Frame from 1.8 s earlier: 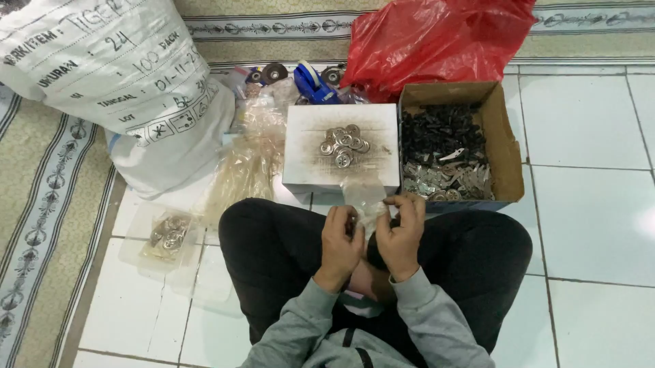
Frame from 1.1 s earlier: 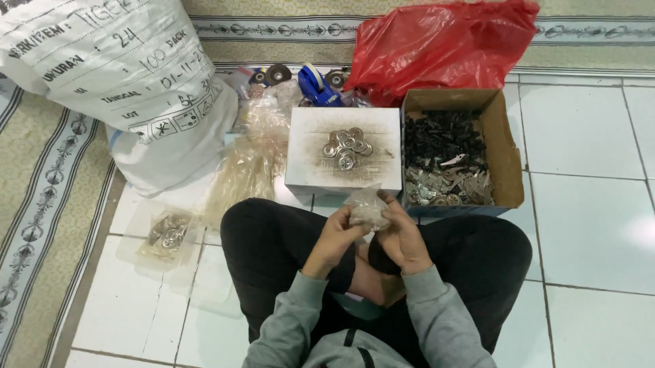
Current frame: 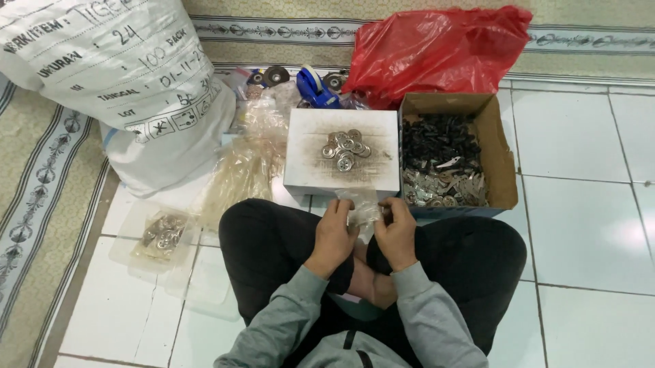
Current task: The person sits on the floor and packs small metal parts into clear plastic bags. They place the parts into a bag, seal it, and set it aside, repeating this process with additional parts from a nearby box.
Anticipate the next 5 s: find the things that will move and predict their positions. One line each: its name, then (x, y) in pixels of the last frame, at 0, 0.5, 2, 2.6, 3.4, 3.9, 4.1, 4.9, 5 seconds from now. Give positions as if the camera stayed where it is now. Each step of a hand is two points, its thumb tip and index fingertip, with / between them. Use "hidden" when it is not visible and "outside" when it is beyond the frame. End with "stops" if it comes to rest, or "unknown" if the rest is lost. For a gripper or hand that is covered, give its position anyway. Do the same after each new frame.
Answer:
small clear plastic bag: (362, 209) (347, 148) (342, 141) (331, 133) (323, 139) (329, 142) (325, 138) stops
bunch of round silver metal parts: (345, 148) (345, 148) (354, 139) (335, 148) (336, 146) (336, 147) (321, 146) (337, 145) (339, 145)
left hand: (355, 226)/(352, 210) (336, 142)/(340, 138) (329, 141)/(328, 137) (311, 126)/(314, 121) (308, 133)/(312, 128) stops
right hand: (380, 212)/(381, 204) (360, 150)/(365, 138) (356, 129)/(370, 126) (354, 120)/(352, 120) (352, 153)/(342, 140) (335, 136)/(341, 133) (330, 135)/(334, 127) (342, 154)/(341, 141) (342, 153)/(342, 141)

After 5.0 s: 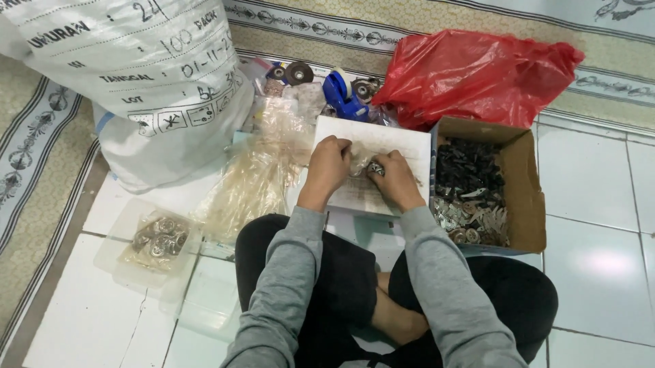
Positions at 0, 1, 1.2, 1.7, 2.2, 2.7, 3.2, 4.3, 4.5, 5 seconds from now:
bunch of round silver metal parts: (374, 168) (358, 164) (359, 164) (359, 163) (361, 156) (384, 157) (362, 161) (371, 161) (375, 163) (353, 172)
left hand: (345, 152)/(347, 145) (349, 151)/(351, 146) (352, 151)/(354, 147) (335, 137)/(337, 133) (342, 141)/(345, 138) (347, 145)/(349, 140) (344, 144)/(346, 138) (343, 145)/(346, 140) (345, 147)/(348, 142) (333, 144)/(333, 140)
right hand: (371, 174)/(371, 160) (365, 150)/(363, 152) (362, 159)/(360, 152) (360, 172)/(380, 144) (363, 169)/(366, 150) (379, 162)/(388, 153) (375, 150)/(374, 141) (365, 164)/(375, 159) (386, 158)/(393, 157) (368, 168)/(362, 150)

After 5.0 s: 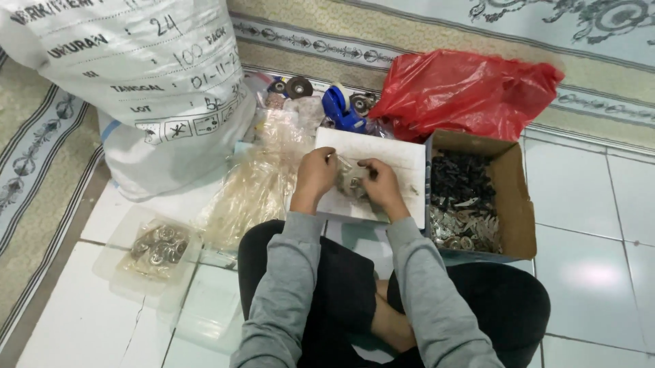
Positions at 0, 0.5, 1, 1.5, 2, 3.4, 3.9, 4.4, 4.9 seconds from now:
small clear plastic bag: (351, 177) (370, 177) (367, 178) (369, 182) (363, 181) (373, 184) (373, 182) (374, 184) (375, 189)
bunch of round silver metal parts: (352, 181) (369, 173) (366, 171) (368, 174) (364, 174) (372, 171) (373, 173) stops
left hand: (333, 154)/(332, 151) (357, 166)/(355, 155) (366, 198)/(367, 191) (353, 197)/(356, 191) (358, 211)/(361, 210) (369, 187)/(371, 169) (371, 210)/(370, 206) (371, 211)/(368, 212) (389, 229)/(378, 212)
right hand: (365, 178)/(359, 161) (375, 197)/(374, 186) (377, 193)/(379, 187) (387, 193)/(386, 171) (368, 184)/(357, 169) (383, 225)/(386, 224) (388, 214)/(387, 206) (385, 211)/(391, 205) (391, 223)/(396, 210)

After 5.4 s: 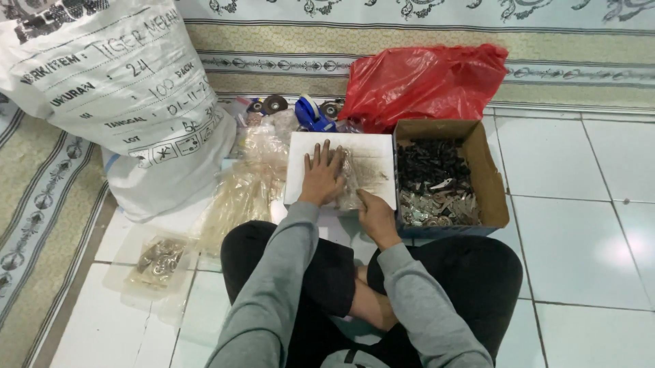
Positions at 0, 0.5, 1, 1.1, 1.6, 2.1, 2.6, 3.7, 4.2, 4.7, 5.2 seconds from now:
small clear plastic bag: (346, 180) (341, 175) (338, 175) (340, 175) (341, 176) (341, 178) (341, 176) (339, 171) stops
left hand: (342, 177)/(341, 148) (335, 205)/(343, 173) (337, 216)/(340, 204) (338, 216)/(341, 202) (335, 205)/(338, 200) (340, 201)/(342, 202) (339, 204)/(341, 201) (348, 199)/(350, 187) (366, 202)/(351, 182) (368, 202)/(354, 180) (371, 205)/(357, 179)
right hand: (364, 206)/(357, 192) (362, 221)/(352, 198) (364, 213)/(354, 206) (363, 215)/(355, 205) (362, 198)/(364, 207) (359, 195)/(359, 202) (360, 201)/(362, 197) (356, 182)/(360, 186) (363, 163)/(365, 163) (325, 118)/(327, 115) (325, 118)/(327, 123)

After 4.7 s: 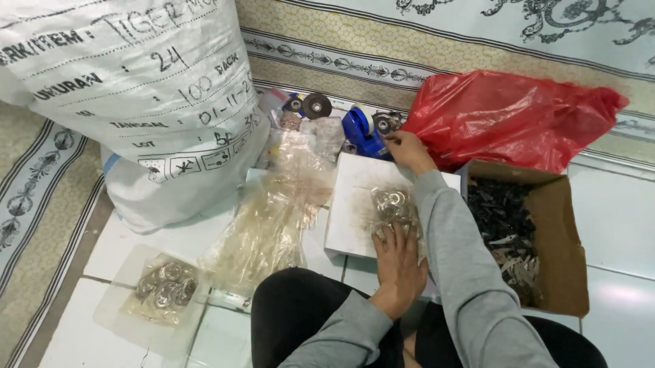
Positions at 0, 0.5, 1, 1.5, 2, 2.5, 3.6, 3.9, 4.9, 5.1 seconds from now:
small clear plastic bag: (393, 206) (391, 205) (392, 205) (392, 205) (391, 205) (390, 204) (393, 205) (394, 207) (420, 226) (417, 227)
bunch of round silver metal parts: (392, 203) (390, 202) (391, 203) (392, 202) (391, 203) (390, 202) (393, 203) (394, 203) (426, 227) (420, 230)
left hand: (426, 258)/(412, 226) (427, 259)/(413, 223) (424, 260)/(412, 223) (424, 258)/(411, 223) (420, 260)/(410, 222) (417, 261)/(411, 223) (415, 268)/(405, 231) (417, 264)/(407, 235) (414, 225)/(408, 216) (419, 228)/(407, 209)
right hand: (386, 141)/(386, 136) (383, 138)/(383, 144) (386, 151)/(389, 156) (387, 157)/(392, 153) (380, 146)/(379, 148) (385, 145)/(389, 150) (397, 216)/(408, 208) (398, 216)/(417, 211) (433, 214)/(434, 213) (420, 227)/(426, 213)

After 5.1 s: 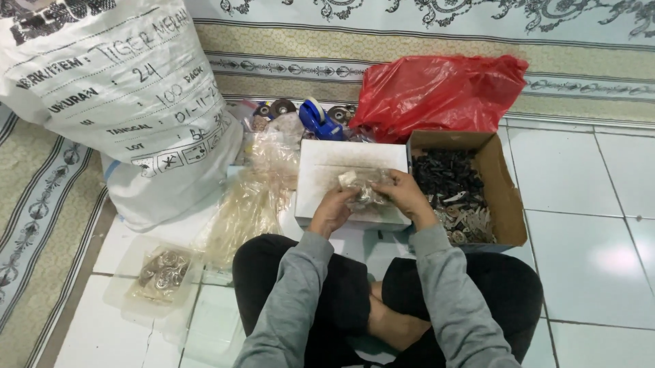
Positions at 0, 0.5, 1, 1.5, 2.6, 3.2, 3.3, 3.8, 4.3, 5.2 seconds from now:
small clear plastic bag: (365, 187) (364, 193) (364, 193) (366, 190) (217, 222) (157, 275) (159, 275) (165, 273) stops
bunch of round silver metal parts: (368, 189) (364, 193) (364, 193) (366, 190) (222, 224) (156, 274) (158, 273) (167, 271) stops
left hand: (367, 188)/(360, 177) (349, 197)/(338, 174) (366, 210)/(361, 186) (369, 199)/(357, 177) (187, 240)/(171, 233) (168, 288)/(156, 283) (173, 287)/(159, 284) (224, 242)/(216, 229) (261, 210)/(251, 201) (442, 221)/(443, 224)
right hand: (367, 185)/(372, 175) (382, 191)/(386, 172) (366, 215)/(365, 187) (375, 208)/(378, 179) (219, 216)/(217, 195) (167, 287)/(168, 276) (169, 289)/(170, 277) (259, 226)/(249, 215) (420, 220)/(420, 210) (454, 231)/(457, 233)

